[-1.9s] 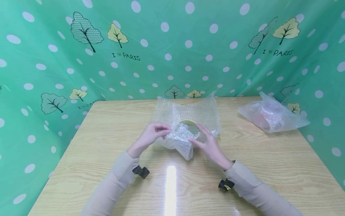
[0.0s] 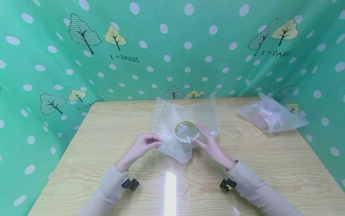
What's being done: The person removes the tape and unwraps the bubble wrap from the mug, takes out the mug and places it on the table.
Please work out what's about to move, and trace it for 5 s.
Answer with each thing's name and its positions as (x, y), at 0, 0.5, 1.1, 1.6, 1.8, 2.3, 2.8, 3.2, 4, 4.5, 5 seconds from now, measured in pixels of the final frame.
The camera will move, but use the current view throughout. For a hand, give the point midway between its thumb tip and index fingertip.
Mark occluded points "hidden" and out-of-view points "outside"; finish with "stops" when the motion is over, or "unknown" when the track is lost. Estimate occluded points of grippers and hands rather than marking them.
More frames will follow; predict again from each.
clear bubble wrap sheet: (185, 127) (184, 129) (183, 132) (183, 133) stops
left hand: (160, 144) (158, 150) (156, 157) (154, 161) (153, 163) (151, 165) (150, 168) (149, 169) (147, 151) (154, 139) (164, 129)

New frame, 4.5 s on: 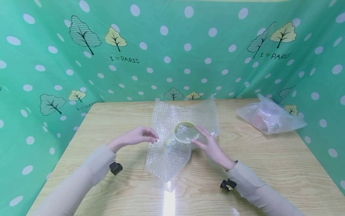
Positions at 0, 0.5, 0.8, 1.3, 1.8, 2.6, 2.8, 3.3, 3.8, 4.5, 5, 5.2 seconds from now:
clear bubble wrap sheet: (181, 136) (181, 136) (181, 136) (181, 136) (181, 136) (181, 137) (181, 137) (181, 141) (181, 143) (182, 147) (183, 150) (183, 152)
left hand: (153, 140) (163, 130) (168, 127) (174, 125) stops

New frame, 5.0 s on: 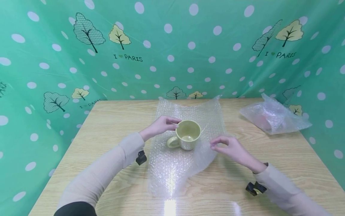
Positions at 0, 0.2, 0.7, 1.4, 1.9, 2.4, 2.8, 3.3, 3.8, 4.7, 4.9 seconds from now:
left hand: (178, 125) (178, 125) (178, 125) (178, 125) (178, 125) (178, 125) (178, 125) (176, 125) (171, 129) (169, 137) (169, 138)
right hand: (210, 148) (212, 150) (217, 157) (222, 165) (226, 169) (229, 172) (230, 173) (231, 169) (224, 154) (203, 129) (200, 129)

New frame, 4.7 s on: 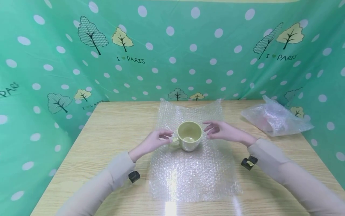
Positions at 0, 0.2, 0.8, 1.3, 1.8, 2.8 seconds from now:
pale yellow-green mug: (190, 136) (190, 136) (190, 136) (190, 136) (190, 135) (219, 130)
left hand: (170, 138) (171, 139) (172, 142) (173, 143) (173, 142) (199, 137)
right hand: (204, 131) (201, 130) (196, 132) (194, 133) (194, 132) (225, 128)

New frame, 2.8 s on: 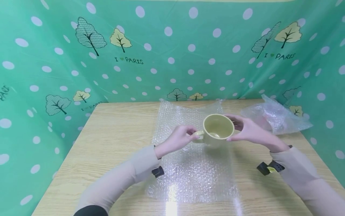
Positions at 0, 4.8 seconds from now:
pale yellow-green mug: (218, 130) (283, 163)
left hand: (198, 137) (262, 160)

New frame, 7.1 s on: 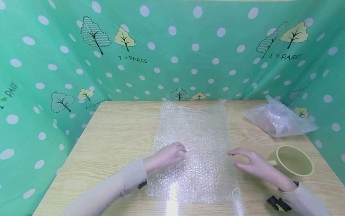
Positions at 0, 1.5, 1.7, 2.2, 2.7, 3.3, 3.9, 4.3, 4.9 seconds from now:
clear bubble wrap sheet: (194, 151) (193, 151) (193, 151) (187, 151) (175, 151) (160, 149) (148, 147) (139, 146) (129, 144)
left hand: (184, 156) (169, 171) (169, 171) (163, 171) (151, 171) (135, 168) (122, 165) (114, 164) (104, 163)
right hand: (229, 160) (222, 177) (222, 178) (216, 177) (203, 175) (186, 173) (173, 170) (163, 168) (151, 167)

